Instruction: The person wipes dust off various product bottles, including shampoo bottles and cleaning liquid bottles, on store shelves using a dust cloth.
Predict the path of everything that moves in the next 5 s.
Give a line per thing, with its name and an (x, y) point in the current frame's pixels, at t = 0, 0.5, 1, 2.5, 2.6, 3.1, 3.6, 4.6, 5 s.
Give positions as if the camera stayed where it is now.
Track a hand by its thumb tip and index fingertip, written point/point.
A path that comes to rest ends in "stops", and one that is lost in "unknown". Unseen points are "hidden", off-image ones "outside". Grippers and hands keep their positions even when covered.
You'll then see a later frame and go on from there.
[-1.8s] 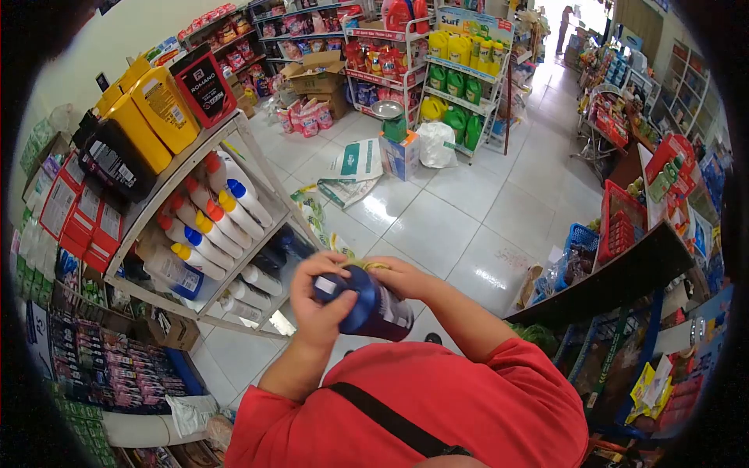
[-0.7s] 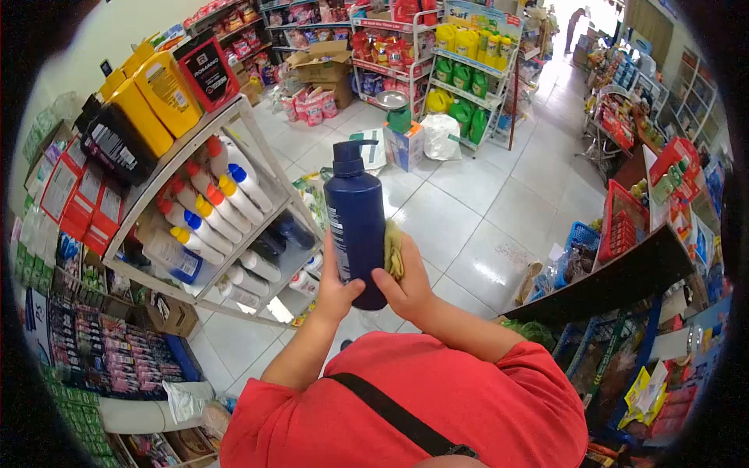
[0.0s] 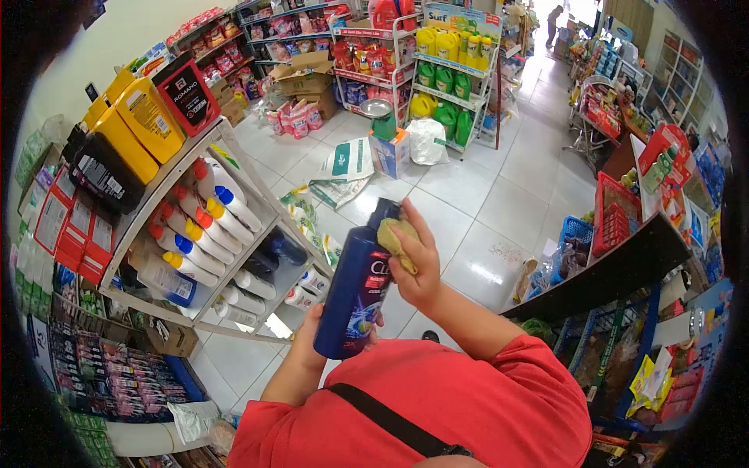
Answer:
dark blue Clear pump shampoo bottle: (357, 284) (347, 261) (332, 262) (280, 282) (295, 284) (383, 289) (379, 326) (259, 379) (255, 289)
yellow-green dust cloth: (398, 241) (352, 284) (341, 283) (344, 279) (346, 271) (413, 240) (396, 279) (258, 358) (254, 272)
left hand: (316, 307)/(374, 294) (311, 281)/(345, 267) (313, 282)/(335, 265) (315, 303)/(279, 274) (327, 308)/(288, 278) (385, 326)/(362, 286) (375, 347)/(386, 320) (242, 400)/(239, 385) (213, 409)/(216, 403)
right hand: (390, 258)/(388, 227) (358, 307)/(344, 286) (343, 304)/(329, 281) (344, 275)/(340, 281) (350, 272)/(344, 274) (426, 228)/(407, 231) (395, 290)/(387, 276) (267, 365)/(250, 351) (259, 278)/(253, 267)

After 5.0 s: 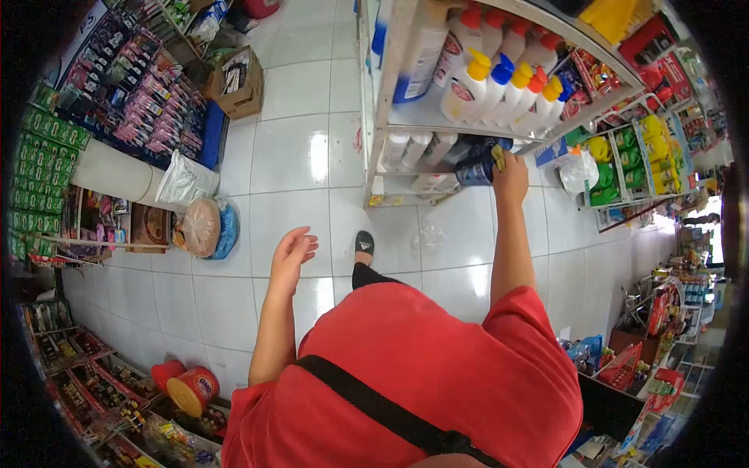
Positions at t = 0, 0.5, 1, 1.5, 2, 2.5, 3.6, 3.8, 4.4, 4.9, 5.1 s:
dark blue Clear pump shampoo bottle: (480, 168) (455, 153) (448, 148) hidden hidden hidden hidden hidden hidden hidden hidden
yellow-green dust cloth: (499, 157) hidden hidden hidden (352, 215) (317, 32) outside outside outside outside outside
left hand: (305, 240)/(308, 231) (261, 189)/(265, 185) (263, 140)/(268, 138) (227, 87)/(234, 88) (240, 54)/(248, 57) (260, 9)/(266, 11) outside outside outside outside outside
right hand: (498, 167)/(503, 153) (472, 128)/(480, 126) (473, 124)/(475, 117) (475, 146)/(487, 146) (350, 202)/(353, 213) (313, 30)/(329, 27) outside outside outside outside outside

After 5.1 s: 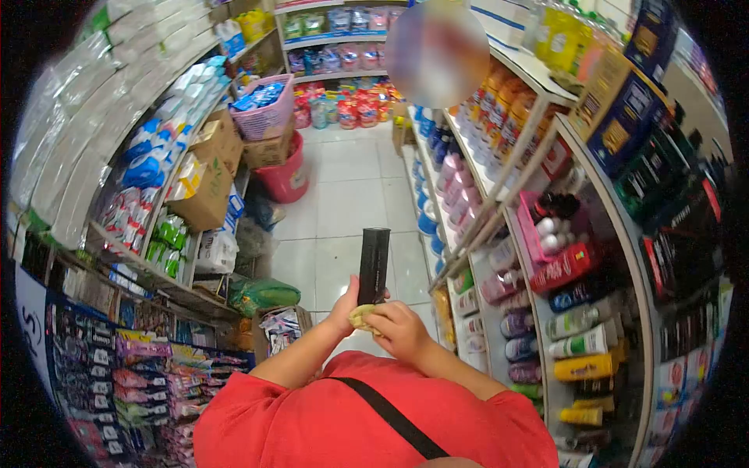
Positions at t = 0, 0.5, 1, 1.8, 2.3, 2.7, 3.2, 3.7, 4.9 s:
yellow-green dust cloth: (364, 316) (389, 265) (335, 200) (319, 145) (330, 92) (338, 78) (345, 61) (372, 74) (380, 180)
black X-Men shampoo bottle: (373, 271) (370, 226) (319, 184) (293, 139) (312, 105) (337, 106) (350, 75) (369, 96) (389, 197)
left hand: (350, 274)/(385, 286) (359, 234)/(399, 231) (301, 177)/(321, 172) (297, 126)/(292, 123) (315, 92)/(308, 88) (330, 91)/(339, 93) (344, 62)/(352, 66) (368, 75)/(374, 82) (395, 173)/(388, 187)
right hand: (378, 329)/(366, 319) (400, 274)/(395, 261) (345, 208)/(337, 194) (325, 131)/(325, 130) (333, 87)/(330, 88) (338, 81)/(339, 77) (344, 65)/(348, 62) (367, 76)/(373, 77) (375, 177)/(384, 183)

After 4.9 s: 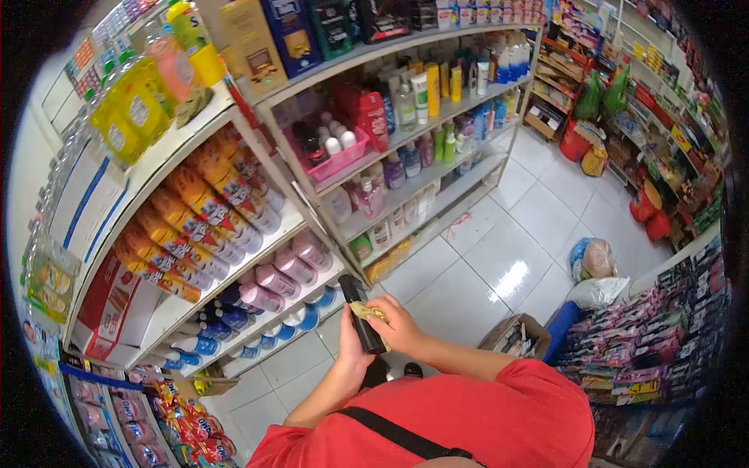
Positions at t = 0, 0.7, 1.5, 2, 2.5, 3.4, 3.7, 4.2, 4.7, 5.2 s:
yellow-green dust cloth: (369, 311) (428, 175) (440, 148) (435, 140) (468, 76) (443, 70) (435, 69) (444, 75) (408, 93) (349, 150)
black X-Men shampoo bottle: (360, 314) (418, 195) (417, 169) (415, 151) (453, 81) (447, 73) (444, 73) (438, 73) (431, 72) (431, 72)
yellow Sunsilk shampoo bottle: (433, 89) (433, 89) (433, 89) (433, 89) (433, 89) (433, 89) (433, 88) (439, 87) (400, 151) (350, 149)
left hand: (345, 304)/(369, 303) (409, 180)/(427, 187) (423, 159)/(420, 155) (412, 169)/(408, 144) (400, 155)/(397, 140) (390, 157)/(387, 148) (385, 159)/(382, 150) (384, 162)/(380, 150) (393, 179)/(384, 150) (346, 159)/(354, 154)
right hand: (370, 319)/(369, 305) (428, 181)/(432, 171) (442, 147)/(441, 141) (425, 148)/(428, 141) (470, 79)/(464, 69) (452, 73)/(445, 66) (441, 76)/(433, 66) (448, 80)/(441, 68) (402, 105)/(389, 87) (354, 160)/(352, 151)

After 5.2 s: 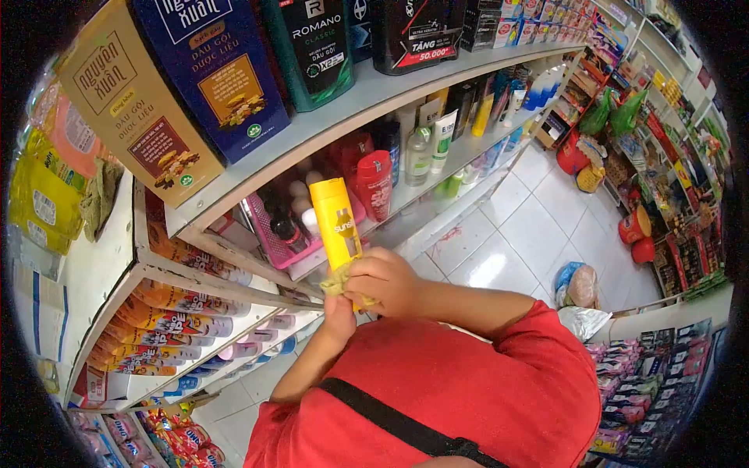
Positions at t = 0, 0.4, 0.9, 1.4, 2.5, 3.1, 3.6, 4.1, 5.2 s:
yellow-green dust cloth: (343, 283) (367, 236) (406, 217) (417, 239) (474, 251) (425, 221) (456, 211) (486, 299) (593, 277)
yellow Sunsilk shampoo bottle: (338, 232) (361, 247) (381, 248) (388, 252) (434, 269) (398, 248) (416, 273) (465, 272) (587, 248)
left hand: (339, 294)/(345, 256) (367, 300)/(361, 257) (377, 301)/(372, 253) (383, 309)/(385, 263) (426, 321)/(433, 279) (398, 300)/(390, 255) (400, 314)/(406, 280) (452, 288)/(455, 272) (607, 271)/(596, 241)
right hand: (351, 300)/(349, 290) (366, 250)/(372, 239) (398, 229)/(409, 215) (407, 252)/(422, 230) (464, 258)/(484, 240) (411, 239)/(414, 218) (452, 229)/(453, 204) (461, 312)/(493, 279) (590, 279)/(589, 267)

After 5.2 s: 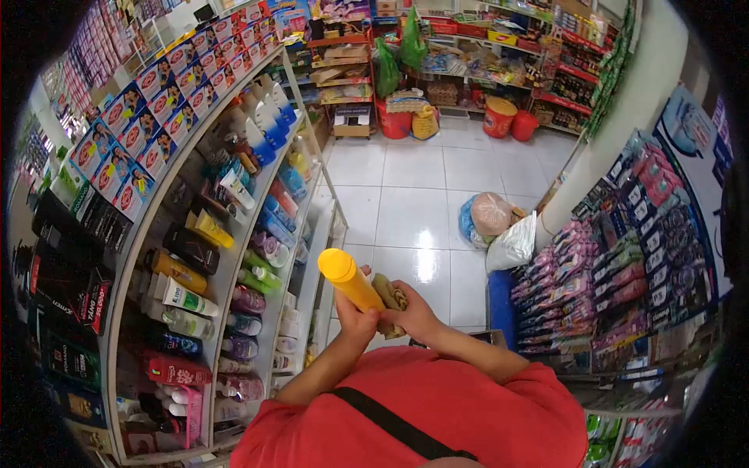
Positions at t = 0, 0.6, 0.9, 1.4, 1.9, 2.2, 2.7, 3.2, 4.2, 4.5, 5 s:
yellow-green dust cloth: (390, 302) (417, 204) (351, 197) (311, 154) (299, 121) (311, 140) (316, 111) (319, 140) (343, 145) (344, 142) (334, 153)
yellow Sunsilk shampoo bottle: (352, 284) (398, 242) (339, 175) (313, 179) (317, 158) (283, 149) (328, 138) (316, 141) (187, 289) (184, 281) (188, 283)
left hand: (376, 306)/(354, 271) (389, 245)/(396, 237) (337, 181)/(334, 175) (299, 175)/(308, 173) (298, 148)/(302, 152) (283, 144)/(278, 145) (341, 139)/(318, 129) (339, 117)/(306, 125) (203, 264)/(189, 283) (204, 252)/(193, 277) (208, 308)/(202, 334)
right hand: (378, 315)/(381, 293) (410, 214)/(416, 197) (351, 210)/(349, 196) (310, 163)/(306, 153) (302, 129)/(297, 122) (318, 148)/(310, 141) (324, 109)/(316, 112) (324, 138)/(317, 144) (337, 136)/(334, 142) (337, 134)/(334, 140) (326, 144)/(323, 151)

